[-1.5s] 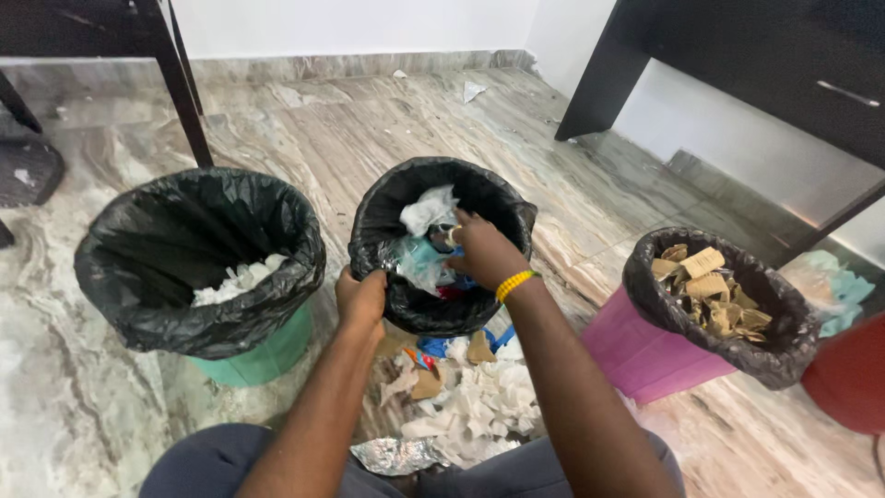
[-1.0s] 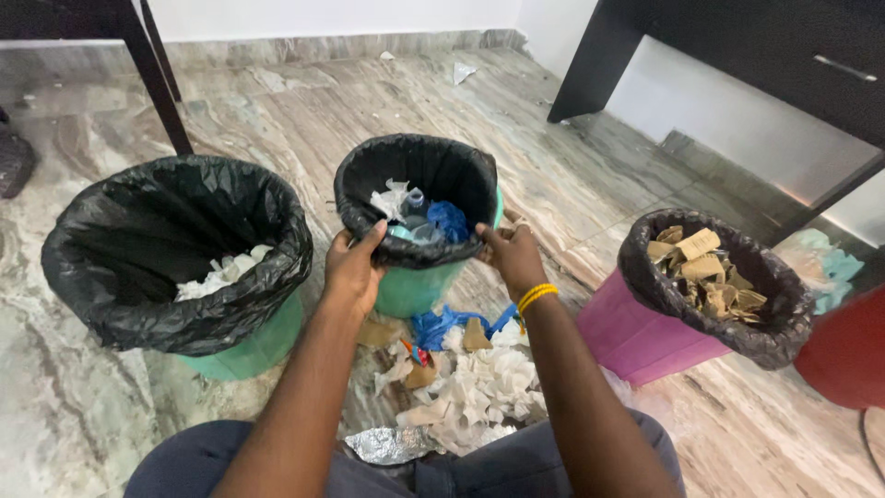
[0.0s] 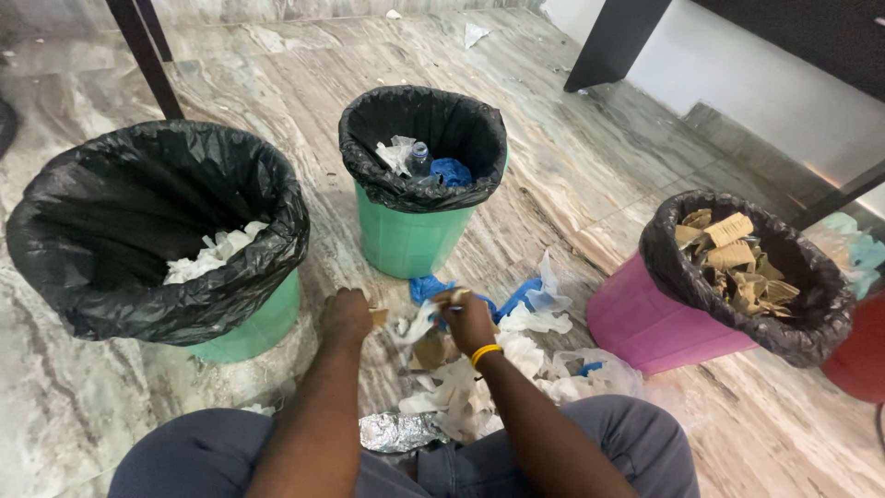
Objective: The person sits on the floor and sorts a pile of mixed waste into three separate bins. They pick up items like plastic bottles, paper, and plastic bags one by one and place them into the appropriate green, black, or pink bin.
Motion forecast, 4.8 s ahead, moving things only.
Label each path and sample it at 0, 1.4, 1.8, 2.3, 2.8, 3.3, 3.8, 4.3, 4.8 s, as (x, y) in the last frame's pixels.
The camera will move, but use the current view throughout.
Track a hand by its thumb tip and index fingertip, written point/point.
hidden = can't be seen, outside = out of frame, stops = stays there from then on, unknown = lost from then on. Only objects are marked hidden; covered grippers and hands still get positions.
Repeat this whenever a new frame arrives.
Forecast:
pink bin with black liner: (722, 284) (722, 284) (722, 284) (722, 284) (730, 292) (746, 289) (713, 289) (719, 284) (719, 284)
torn cardboard pieces: (430, 351) (465, 297) (506, 280) (676, 274) (850, 256) hidden hidden hidden hidden
clear plastic bag with blue patch: (595, 375) (595, 375) (595, 375) (595, 375) (595, 375) (595, 375) (595, 375) (568, 381) (550, 374)
left hand: (364, 312)/(359, 305) (447, 280)/(455, 280) (485, 288)/(488, 262) (627, 254)/(632, 248) (704, 253)/(640, 249) (714, 294)/(675, 274) (711, 274)/(683, 266) (547, 405)/(551, 393) (467, 379)/(482, 360)
right hand: (444, 310)/(437, 304) (456, 299)/(461, 299) (492, 276)/(494, 267) (656, 260)/(655, 251) (832, 249)/(836, 241) (738, 284)/(730, 282) (777, 258)/(768, 250) (609, 414)/(595, 375) (556, 361)/(548, 317)

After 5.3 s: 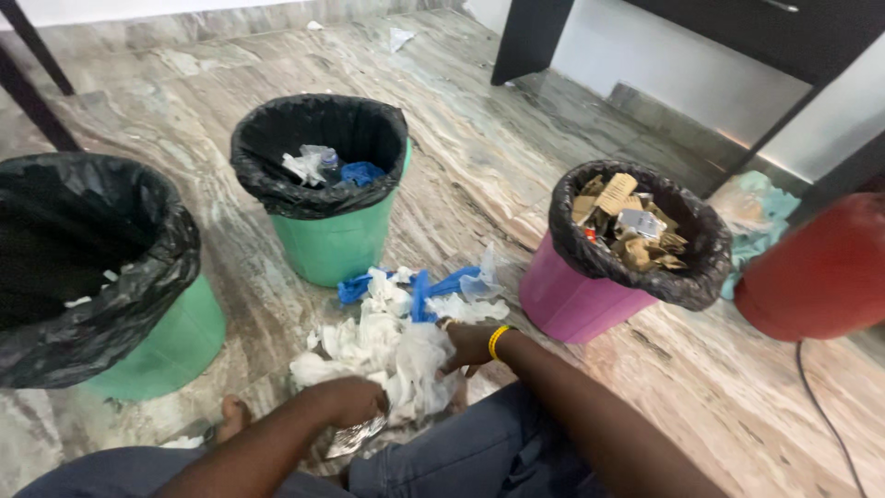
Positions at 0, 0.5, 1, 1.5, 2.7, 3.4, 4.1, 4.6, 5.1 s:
small green bin with black liner: (322, 187) (322, 187) (322, 187) (322, 187) (325, 180) (326, 184) (314, 182) (285, 181) (291, 178)
crumpled aluminium foil: (354, 437) (331, 433) (354, 375) (402, 317) (356, 228) (339, 172) (311, 165) (280, 163) (280, 163)
left hand: (373, 414)/(381, 415) (347, 408)/(337, 390) (343, 361)/(343, 332) (323, 360)/(328, 353) (298, 188)/(317, 207) (276, 207)/(263, 209) (274, 202)/(261, 203) (241, 199)/(260, 216) (329, 278)/(325, 278)
right hand: (459, 372)/(449, 346) (392, 356)/(384, 346) (359, 403)/(361, 365) (411, 315)/(404, 298) (382, 230)/(384, 217) (372, 185)/(362, 178) (355, 184)/(327, 181) (349, 256)/(339, 258) (351, 299)/(351, 292)

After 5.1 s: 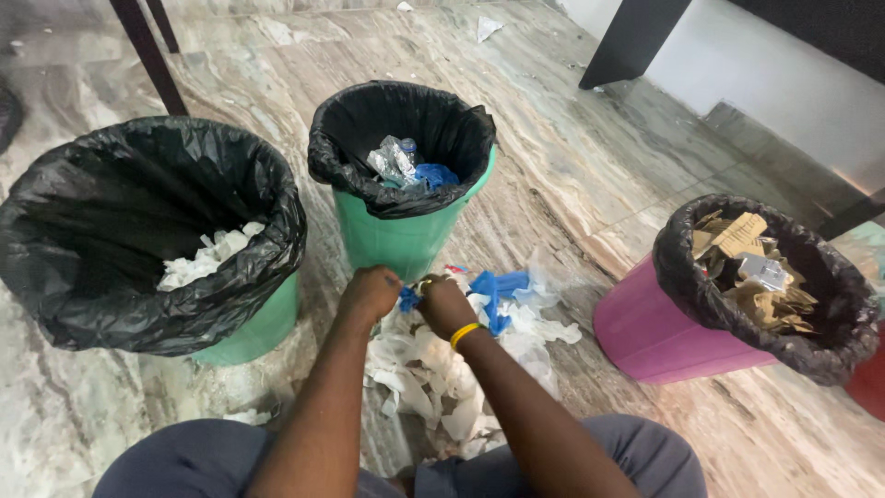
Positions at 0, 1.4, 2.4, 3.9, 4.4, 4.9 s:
long blue plastic bag: (409, 296) (483, 292) (411, 217) (412, 185) stops
crumpled white tissue: hidden hidden hidden hidden (444, 297) (466, 287)
left hand: (400, 283)/(394, 281) (469, 278)/(475, 228) (402, 212)/(396, 200) (446, 280)/(449, 253) (443, 346)/(436, 323) (455, 306)/(451, 279)
right hand: (419, 307)/(419, 300) (501, 251)/(493, 237) (424, 261)/(408, 226) (458, 259)/(450, 249) (457, 320)/(462, 306) (478, 306)/(471, 295)

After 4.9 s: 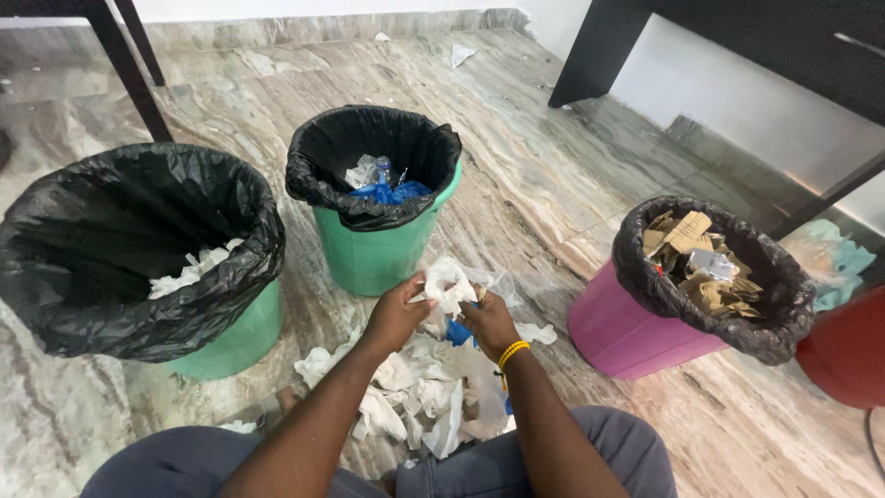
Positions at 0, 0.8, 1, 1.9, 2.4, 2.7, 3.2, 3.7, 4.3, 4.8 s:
large green bin with black liner: (145, 260) (145, 260) (145, 260) (229, 290) (253, 300) (243, 296) (186, 252) (169, 262) (132, 265) (132, 265)
crumpled white tissue: (447, 285) (415, 260) (285, 225) (223, 263) hidden hidden hidden (184, 265) stops
left hand: (435, 303)/(432, 278) (376, 237)/(387, 231) (201, 189)/(179, 168) (108, 252)/(113, 193) (133, 246)/(147, 186) (111, 246)/(117, 186) (24, 243)/(1, 195) (29, 265)/outside (311, 248)/(330, 245) (342, 368)/(351, 349)
right hand: (459, 303)/(452, 293) (415, 273)/(401, 247) (329, 216)/(297, 200) (236, 262)/(227, 248) (231, 312)/(217, 293) (239, 323)/(218, 297) (173, 285)/(168, 248) (131, 232)/(179, 240) (346, 308)/(347, 302) (397, 340)/(405, 333)

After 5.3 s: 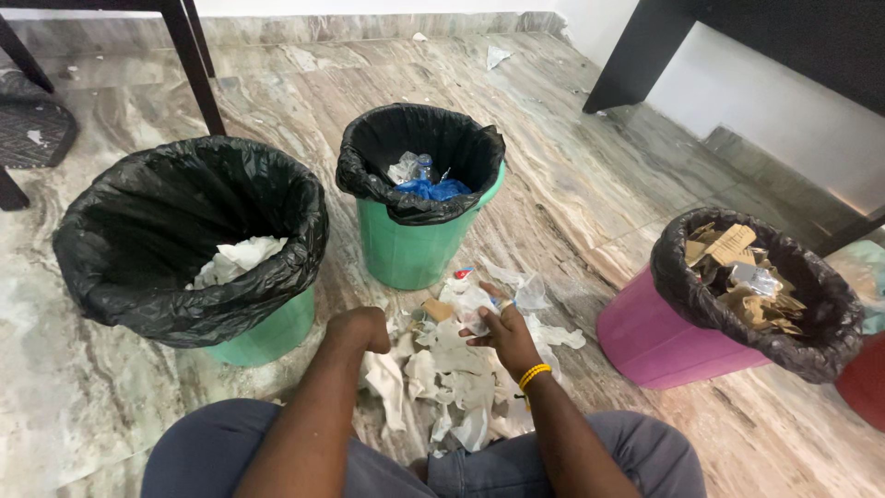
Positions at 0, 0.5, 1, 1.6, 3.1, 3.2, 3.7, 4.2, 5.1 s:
small green bin with black liner: (418, 192) (418, 192) (410, 189) (431, 200) (392, 189) stops
translucent plastic scrap: (472, 302) (466, 303) (456, 219) (434, 195) (396, 189) stops
small brown cardboard scrap: (437, 310) (437, 310) (437, 310) (437, 310) (511, 286) (546, 284) (807, 276) hidden hidden
small blue plastic wrapper: (503, 304) (503, 304) (503, 304) (503, 304) (503, 304) (503, 304) (503, 304) (498, 295) (488, 279)
left hand: (379, 341)/(373, 330) (451, 300)/(463, 290) (401, 194)/(399, 203) (384, 225)/(375, 212) (500, 279)/(503, 271) (541, 285)/(537, 266) (771, 286)/(772, 275) (768, 257)/(769, 253) (465, 356)/(462, 311)
right hand: (486, 314)/(477, 302) (483, 309)/(468, 296) (468, 236)/(472, 224) (448, 217)/(438, 219) (509, 277)/(509, 278) (544, 277)/(554, 262) (787, 295)/(784, 286) (768, 293)/(756, 284) (513, 276)/(509, 273)

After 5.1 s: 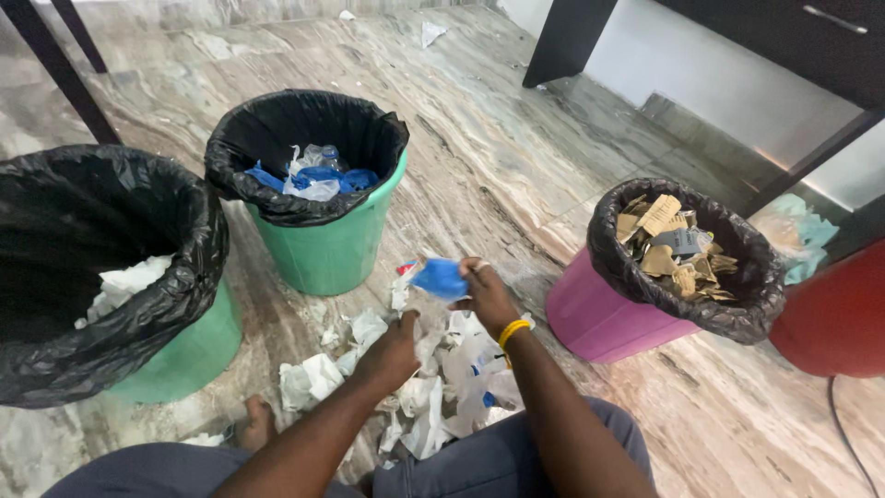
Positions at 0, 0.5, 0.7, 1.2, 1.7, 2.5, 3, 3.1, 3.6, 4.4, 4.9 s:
small green bin with black liner: (310, 188) (310, 188) (310, 188) (310, 188) (310, 188) (310, 188) (310, 188) (310, 188) (310, 188) (335, 196) (282, 189)
small blue plastic wrapper: (440, 278) (444, 278) (411, 247) (346, 154) (332, 166) stops
small white tissue scraps: hidden hidden hidden (399, 287) (399, 287) (443, 293) (411, 311) (403, 309) (409, 308) (408, 246) (108, 248)
left hand: (419, 360)/(413, 315) (443, 297)/(426, 268) (416, 258)/(407, 254) (329, 166)/(326, 159) (386, 185)/(384, 176) (359, 312)/(368, 304) (362, 309)/(370, 303) (358, 323)/(367, 304) (351, 325)/(350, 316) (299, 203)/(317, 214) outside
right hand: (461, 273)/(457, 270) (466, 279)/(465, 268) (444, 267)/(432, 252) (350, 157)/(347, 153) (437, 182)/(433, 185) (451, 288)/(445, 279) (397, 333)/(403, 305) (391, 330)/(399, 300) (410, 312)/(400, 306) (444, 241)/(427, 234) (194, 247)/(171, 217)

